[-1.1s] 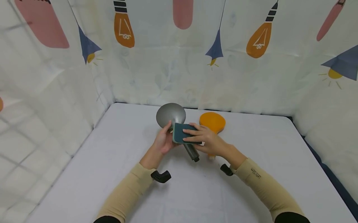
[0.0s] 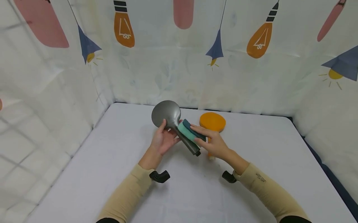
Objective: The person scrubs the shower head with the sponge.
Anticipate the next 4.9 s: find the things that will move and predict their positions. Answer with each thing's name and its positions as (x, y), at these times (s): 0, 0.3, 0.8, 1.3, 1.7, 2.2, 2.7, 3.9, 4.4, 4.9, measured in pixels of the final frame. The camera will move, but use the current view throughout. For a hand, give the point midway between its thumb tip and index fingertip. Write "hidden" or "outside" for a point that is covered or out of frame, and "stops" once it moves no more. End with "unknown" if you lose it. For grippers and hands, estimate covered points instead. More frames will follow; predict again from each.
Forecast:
gray metal shower head: (172, 122) (171, 121) (170, 121) (168, 121) (164, 120) (165, 121) (165, 122) (165, 122) (171, 122) (162, 123)
green and teal sponge: (191, 133) (195, 134) (196, 135) (193, 136) (193, 136) (195, 136) (189, 140) (190, 137) (187, 133) (196, 139)
left hand: (164, 119) (162, 118) (160, 118) (158, 118) (154, 117) (154, 117) (156, 118) (158, 119) (165, 123) (153, 119)
right hand: (188, 135) (191, 136) (192, 136) (189, 140) (189, 141) (190, 139) (186, 150) (188, 148) (184, 145) (196, 151)

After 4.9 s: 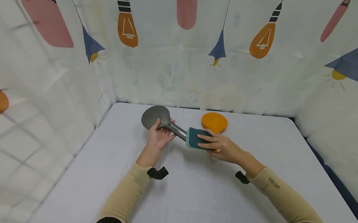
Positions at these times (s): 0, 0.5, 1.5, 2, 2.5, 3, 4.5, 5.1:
gray metal shower head: (164, 123) (165, 123) (179, 126) (172, 124) (170, 122) (168, 125) (135, 114) (130, 119)
green and teal sponge: (199, 139) (195, 141) (192, 140) (192, 150) (197, 144) (212, 132) (239, 128) (239, 131)
left hand: (155, 119) (157, 119) (173, 126) (165, 122) (167, 123) (166, 129) (129, 116) (122, 121)
right hand: (198, 151) (193, 151) (191, 151) (193, 159) (195, 154) (210, 143) (236, 135) (235, 137)

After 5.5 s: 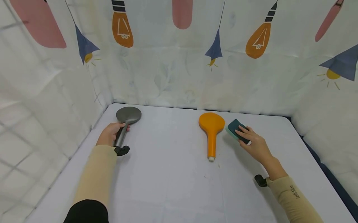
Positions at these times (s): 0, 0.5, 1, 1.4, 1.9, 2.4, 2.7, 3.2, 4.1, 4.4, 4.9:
green and teal sponge: (238, 131) (238, 131) (240, 130) (243, 129) (247, 129) (248, 130) (249, 130) (248, 133) (244, 135) stops
orange shower head: (211, 129) (211, 129) (211, 129) (211, 129) (211, 129) (211, 129) (211, 129) (212, 128) (207, 128) (203, 127) (193, 123)
left hand: (118, 124) (113, 123) (109, 117) (144, 115) (186, 132) (198, 136) (199, 136) (205, 137) (201, 136) (198, 137) (185, 134)
right hand: (234, 138) (233, 137) (236, 135) (238, 133) (243, 133) (244, 133) (245, 133) (244, 135) (238, 135) stops

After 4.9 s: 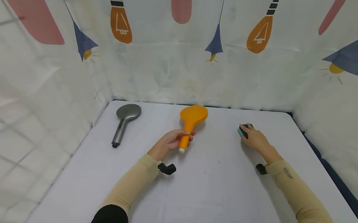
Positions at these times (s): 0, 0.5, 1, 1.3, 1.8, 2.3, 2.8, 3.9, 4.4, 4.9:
green and teal sponge: (244, 131) (243, 124) (228, 116) (215, 115) (203, 115) (191, 122) (202, 112) (189, 126) (205, 113) (198, 117)
orange shower head: (191, 121) (188, 120) (187, 122) (187, 125) (187, 129) (188, 133) (190, 130) (196, 134) (193, 132) (192, 133)
left hand: (185, 131) (180, 132) (179, 135) (177, 141) (177, 145) (180, 145) (180, 146) (186, 148) stops
right hand: (238, 131) (236, 124) (220, 116) (207, 118) (196, 116) (182, 127) (194, 114) (180, 133) (196, 115) (190, 122)

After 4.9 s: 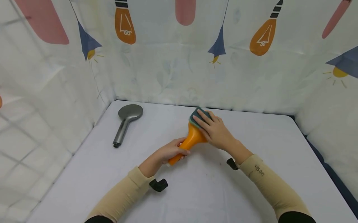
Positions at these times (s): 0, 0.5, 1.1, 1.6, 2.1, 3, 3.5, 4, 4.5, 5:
green and teal sponge: (200, 118) (197, 119) (198, 116) (213, 111) (203, 115) (205, 113) (192, 118) (208, 107) (197, 112) (201, 111)
orange shower head: (194, 134) (192, 131) (191, 127) (194, 125) (193, 126) (193, 126) (196, 126) (194, 126) (193, 128) (192, 126)
left hand: (186, 149) (186, 142) (185, 139) (185, 141) (185, 141) (187, 142) (188, 140) (186, 141) stops
right hand: (192, 124) (190, 125) (191, 123) (204, 113) (196, 121) (197, 116) (182, 124) (199, 108) (190, 117) (193, 114)

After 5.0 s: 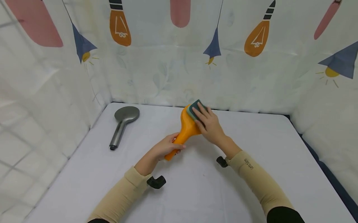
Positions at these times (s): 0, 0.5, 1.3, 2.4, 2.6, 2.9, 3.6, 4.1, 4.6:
green and teal sponge: (197, 111) (203, 109) (192, 112) (204, 106) (188, 118) (195, 109) (185, 119) (197, 112) (202, 109)
right hand: (189, 115) (194, 112) (185, 118) (195, 109) (178, 124) (186, 115) (176, 126) (186, 117) (193, 114)

